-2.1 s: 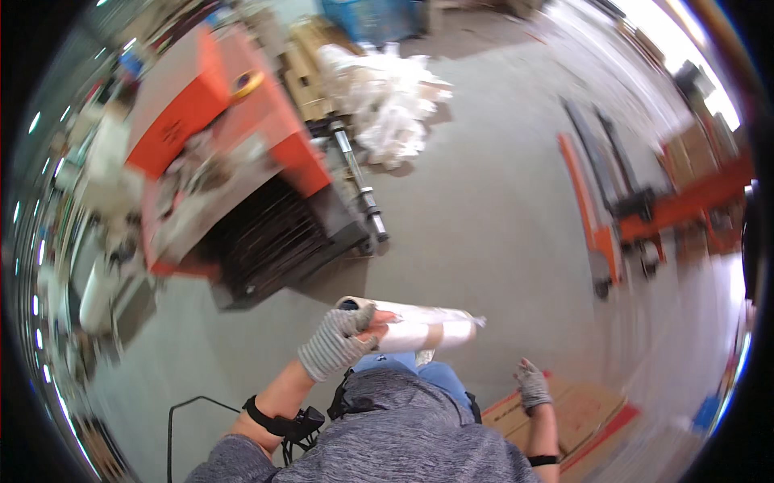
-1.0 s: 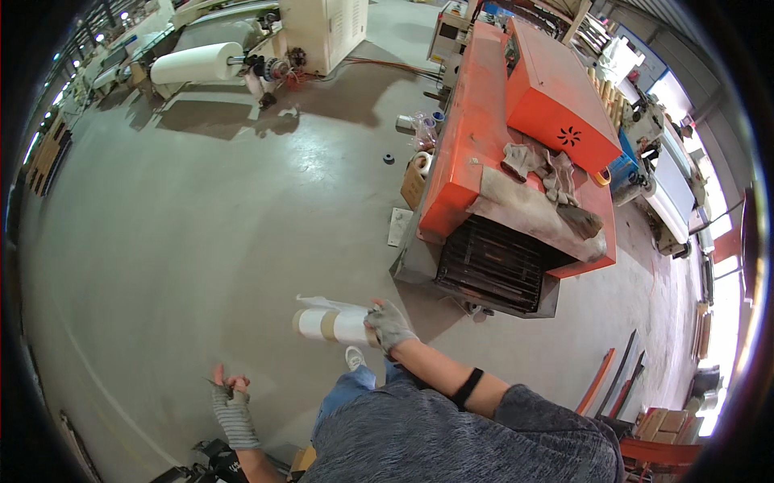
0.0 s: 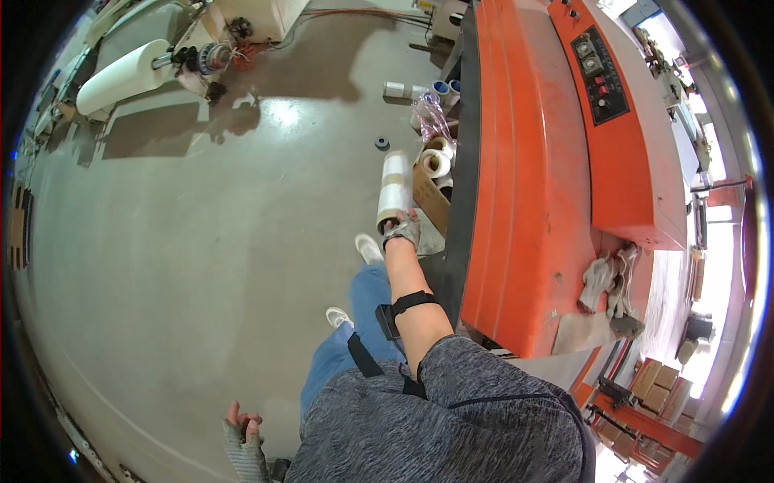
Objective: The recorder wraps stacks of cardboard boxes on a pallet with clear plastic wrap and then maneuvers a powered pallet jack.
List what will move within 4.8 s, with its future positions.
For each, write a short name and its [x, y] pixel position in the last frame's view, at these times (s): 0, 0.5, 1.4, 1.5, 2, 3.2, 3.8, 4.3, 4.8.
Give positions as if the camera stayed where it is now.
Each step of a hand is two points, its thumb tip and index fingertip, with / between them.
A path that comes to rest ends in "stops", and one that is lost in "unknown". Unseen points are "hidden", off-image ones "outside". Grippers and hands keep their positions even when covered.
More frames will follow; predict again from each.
roll of clear stretch wrap: [394, 191] [434, 175] [449, 183] [446, 170] [446, 170] hidden hidden hidden hidden
left hand: [254, 421]/[234, 402] [262, 266]/[253, 261] [298, 218]/[297, 210] [295, 217]/[293, 208] [264, 279]/[252, 276] outside outside outside outside
right hand: [401, 213]/[413, 211] [442, 200]/[437, 193] [456, 209]/[454, 211] [446, 192]/[450, 197] [383, 194]/[383, 194] [198, 405]/[200, 402] outside outside outside

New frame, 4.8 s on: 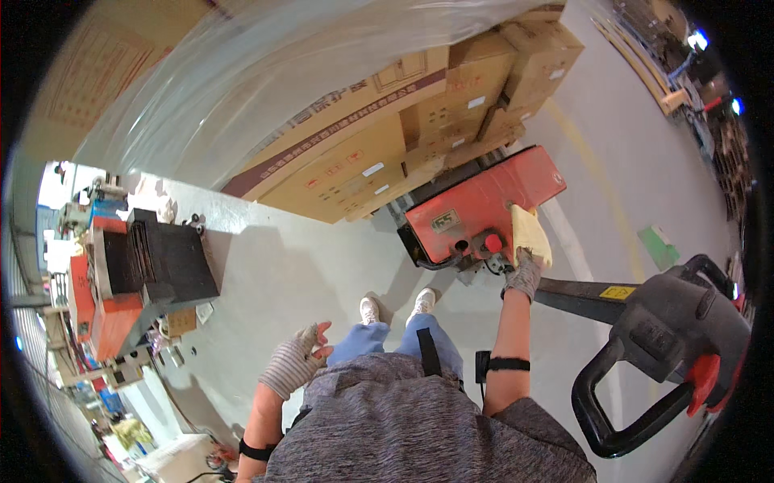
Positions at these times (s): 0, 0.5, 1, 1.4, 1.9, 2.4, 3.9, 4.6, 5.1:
yellow paper label with tape: [528, 234] [324, 252] [232, 333] [223, 339] [205, 311] [238, 289] [291, 242] [297, 271] [279, 175]
left hand: [330, 352]/[326, 327] [270, 303]/[236, 269] [209, 329]/[190, 316] [200, 341]/[186, 335] [198, 304]/[204, 300] [214, 295]/[227, 282] [215, 304]/[199, 274] [247, 247]/[249, 245] [219, 179]/[217, 172]
right hand: [516, 246]/[525, 243] [381, 292]/[381, 259] [265, 332]/[270, 318] [246, 332]/[259, 316] [208, 301]/[207, 316] [272, 284]/[280, 262] [321, 257]/[330, 247] [345, 231]/[354, 218] [306, 109]/[319, 100]

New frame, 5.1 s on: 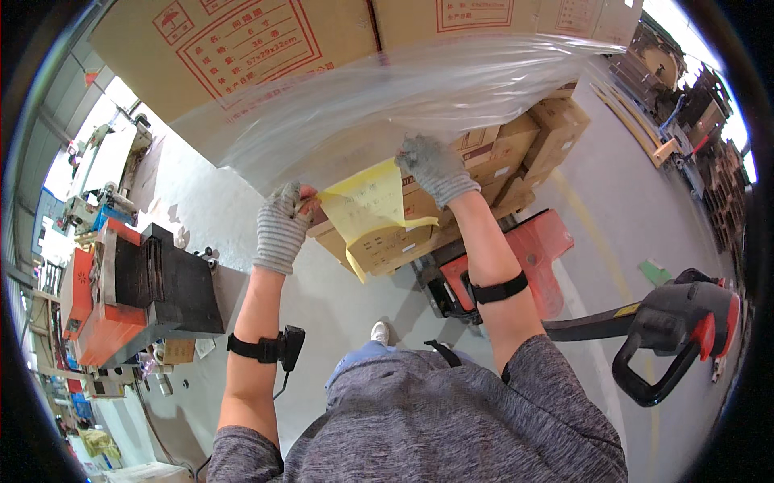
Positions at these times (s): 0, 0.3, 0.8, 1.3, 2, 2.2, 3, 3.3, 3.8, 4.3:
yellow paper label with tape: [366, 211] [360, 189] [351, 174] [351, 173] [352, 172] [347, 172] [342, 175] [338, 195] [340, 208] [358, 200]
left hand: [311, 204]/[309, 197] [305, 179]/[301, 173] [297, 164]/[294, 160] [298, 158]/[293, 157] [299, 159]/[294, 155] [293, 170]/[294, 161] [279, 194]/[273, 185] [263, 210]/[254, 205] [317, 239]/[319, 238] [288, 202]/[282, 187]
right hand: [396, 159]/[404, 153] [389, 139]/[396, 134] [376, 128]/[384, 126] [374, 124]/[387, 119] [367, 132]/[371, 123] [369, 133]/[372, 123] [370, 153]/[383, 147] [329, 168]/[329, 162] [342, 170]/[343, 165] [354, 155]/[356, 142]

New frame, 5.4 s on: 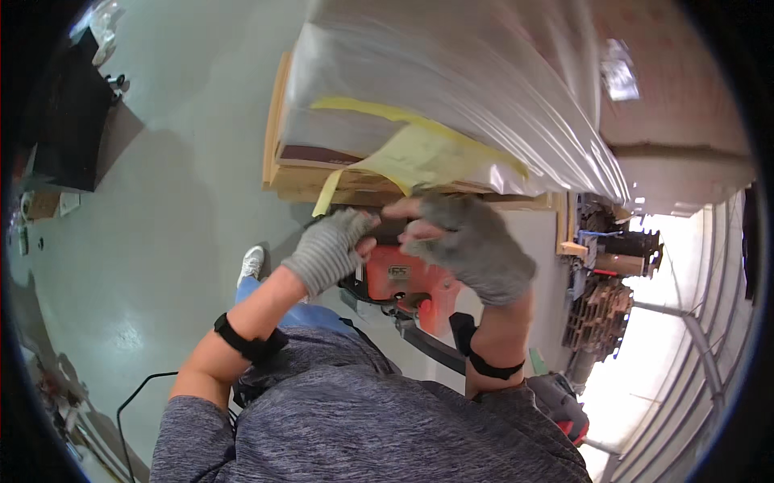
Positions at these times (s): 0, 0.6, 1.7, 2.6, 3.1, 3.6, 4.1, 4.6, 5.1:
yellow paper label with tape: [423, 155] [420, 142] hidden hidden [423, 136] stops
red powered pallet jack: [405, 278] [405, 278] [405, 278] [405, 278] [405, 278] [405, 278] [469, 323] [455, 346] [485, 372]
left hand: [371, 243]/[371, 222] [331, 165]/[332, 146] [310, 124]/[310, 87] [267, 178]/[270, 155] [373, 240]/[376, 229] [388, 225]/[381, 212] [516, 462]/[545, 437] [533, 417]/[551, 409] [484, 466]/[491, 466]
right hand: [416, 247]/[399, 211] [421, 179]/[427, 171] [289, 269]/[295, 256] [293, 262]/[304, 253] [354, 397]/[359, 386] [407, 418]/[406, 414] [559, 411]/[563, 404] [579, 373]/[583, 364] [536, 426]/[530, 419]

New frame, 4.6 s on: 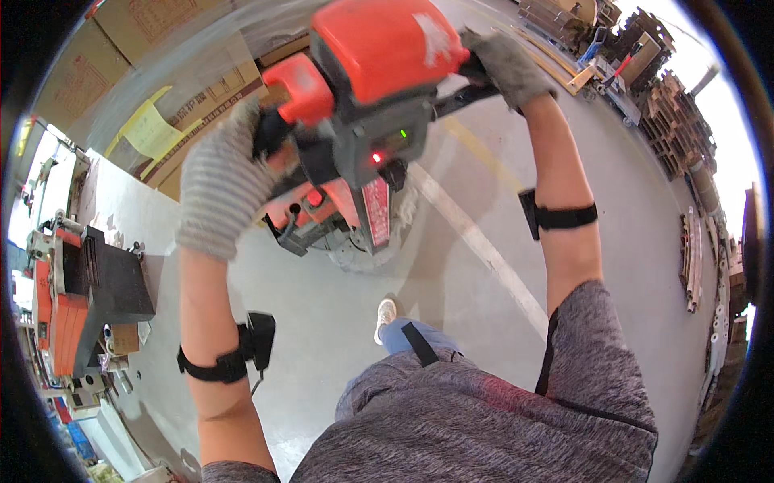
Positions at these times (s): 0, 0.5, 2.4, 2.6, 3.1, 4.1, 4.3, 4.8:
yellow paper label with tape: [150, 130] [150, 130] [316, 135] [345, 116] [346, 106] [236, 56] [281, 40] [382, 12]
red powered pallet jack: [321, 205] [349, 192] [388, 200] [406, 193] [408, 189] [388, 180] [394, 177] [409, 164]
pallet of plastic-wrapped cardboard boxes: [181, 91] [181, 91] [354, 113] [353, 80] [356, 67] [353, 1] [372, 1] [416, 4]
left hand: [287, 153]/[260, 112] [397, 355]/[373, 342] [401, 441]/[397, 438] [385, 451]/[392, 442] [386, 447]/[393, 440] [404, 425]/[398, 421] [440, 408]/[434, 408] [493, 374]/[497, 377]
right hand: [461, 47]/[457, 38] [548, 204]/[545, 210] [520, 341]/[502, 329] [519, 346]/[498, 336] [519, 346]/[501, 335] [539, 371]/[523, 357] [562, 355]/[546, 344] [585, 292]/[569, 284]

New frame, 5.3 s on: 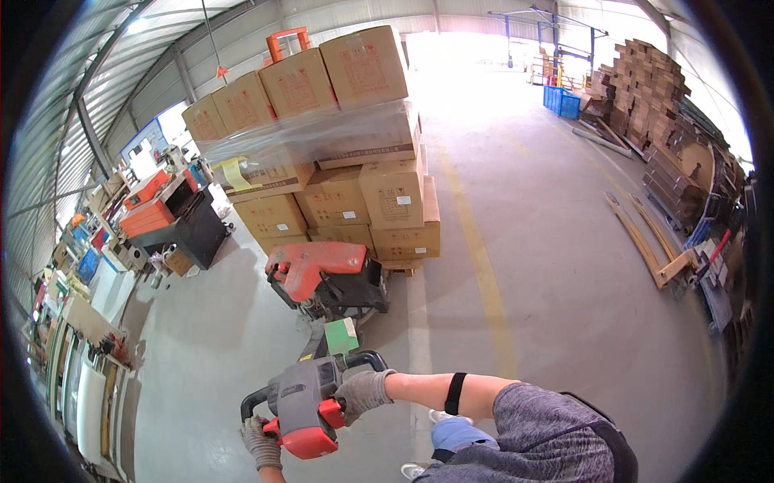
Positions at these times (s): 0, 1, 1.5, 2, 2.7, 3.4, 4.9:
yellow paper label with tape: [235, 174] [286, 149] [289, 138] [291, 132] [311, 118] [301, 112] [279, 119]
red powered pallet jack: [319, 270] [363, 244] [362, 227] [370, 216] [390, 189] [385, 176] [366, 155]
pallet of plastic-wrapped cardboard boxes: [321, 157] [374, 145] [369, 138] [368, 140] [370, 123] [354, 128] [321, 122]
left hand: [270, 425]/[265, 423] [346, 417]/[348, 417] [381, 403]/[387, 406] [435, 362]/[440, 366] [501, 267]/[505, 276] [516, 213]/[522, 214] [488, 148]/[484, 143]
right hand: [348, 424]/[347, 410] [447, 354]/[430, 347] [471, 316]/[455, 315] [486, 256]/[469, 263] [504, 213]/[490, 222] [496, 173]/[486, 183] [460, 135]/[454, 148]

